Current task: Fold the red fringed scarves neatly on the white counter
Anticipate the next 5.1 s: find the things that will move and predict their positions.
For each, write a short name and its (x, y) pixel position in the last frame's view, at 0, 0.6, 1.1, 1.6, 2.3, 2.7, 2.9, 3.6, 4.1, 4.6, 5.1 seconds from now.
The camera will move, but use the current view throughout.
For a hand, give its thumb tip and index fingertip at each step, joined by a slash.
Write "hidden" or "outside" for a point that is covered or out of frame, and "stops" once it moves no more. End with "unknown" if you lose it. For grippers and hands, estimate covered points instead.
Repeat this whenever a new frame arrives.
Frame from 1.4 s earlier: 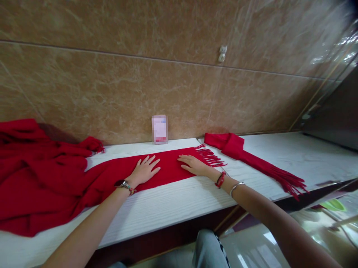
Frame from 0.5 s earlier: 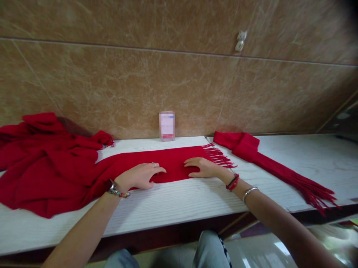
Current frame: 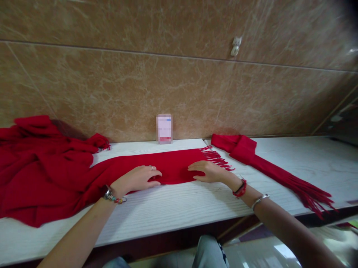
left hand: (160, 183)/(163, 177) (153, 177)/(162, 175) (154, 171)/(155, 174) (150, 175)/(154, 174) (140, 186)/(145, 187) (138, 188)/(144, 189) (137, 188)/(144, 189) (168, 181)/(169, 168) (167, 182)/(159, 163) (166, 181)/(157, 163) unknown
right hand: (195, 177)/(187, 172) (200, 175)/(191, 171) (203, 175)/(193, 168) (203, 167)/(196, 168) (209, 172)/(202, 174) (210, 176)/(206, 179) (210, 177)/(207, 180) (208, 172)/(206, 175) (181, 171)/(179, 163) (168, 165)/(167, 156) (196, 156)/(194, 149)

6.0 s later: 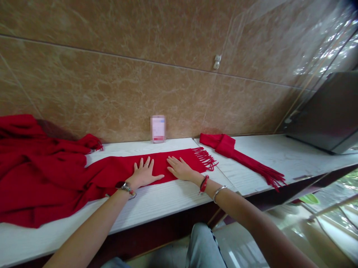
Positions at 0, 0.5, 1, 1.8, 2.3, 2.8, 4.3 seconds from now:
right hand: (170, 167)/(167, 159) (208, 159)/(205, 153) (224, 166)/(220, 168) (218, 160)/(214, 161) (221, 158)/(218, 161) (207, 157)/(205, 159) (203, 149)/(199, 149)

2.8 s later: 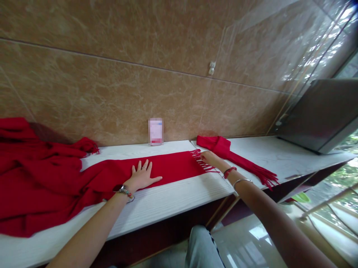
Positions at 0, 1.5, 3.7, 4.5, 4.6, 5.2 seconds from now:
right hand: (204, 159)/(202, 160) (200, 150)/(196, 150) unknown

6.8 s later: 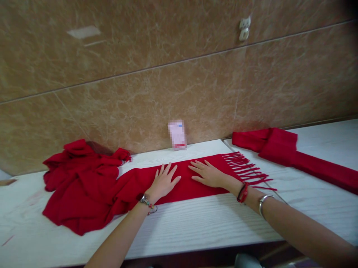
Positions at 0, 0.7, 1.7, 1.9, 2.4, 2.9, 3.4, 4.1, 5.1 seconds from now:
right hand: (192, 177)/(188, 166) (193, 175)/(188, 165) (209, 167)/(206, 158) (223, 160)/(220, 154) (191, 171)/(187, 164) (200, 165)/(196, 158) (191, 175)/(186, 166) (212, 185)/(207, 184) (221, 182)/(216, 183)

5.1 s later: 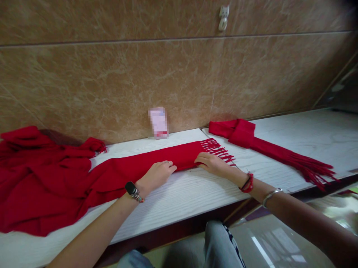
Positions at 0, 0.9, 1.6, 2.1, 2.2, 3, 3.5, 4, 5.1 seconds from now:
left hand: (170, 170)/(175, 171) (185, 170)/(187, 170) (183, 171)/(186, 169) (191, 179)/(189, 166) (191, 179)/(189, 166) (191, 178)/(185, 165) (177, 176)/(176, 164) (153, 181)/(170, 173) (158, 184)/(165, 181)
right hand: (198, 164)/(194, 165) (212, 161)/(207, 162) (220, 163)/(212, 165) (186, 151)/(183, 152) (186, 146)/(184, 145) (177, 144)/(174, 142) (191, 170)/(184, 161) (186, 177)/(177, 173) (172, 180)/(170, 180)

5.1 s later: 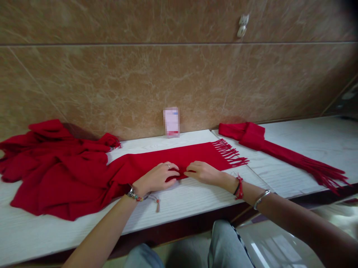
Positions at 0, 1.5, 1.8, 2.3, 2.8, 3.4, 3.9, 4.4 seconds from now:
red fringed scarf: (136, 168) (132, 167) (130, 167) (132, 169) (143, 172) (144, 178) stops
left hand: (176, 179)/(181, 177) (166, 170)/(168, 159) (166, 169)/(167, 159) (166, 170)/(163, 158) (89, 186)/(92, 172) (50, 191)/(28, 177) outside/(12, 174) (77, 201)/(95, 187)
right hand: (188, 176)/(185, 176) (183, 170)/(178, 160) (213, 160)/(206, 158) (175, 161)/(173, 153) (179, 162)/(176, 154) (184, 163)/(181, 154) stops

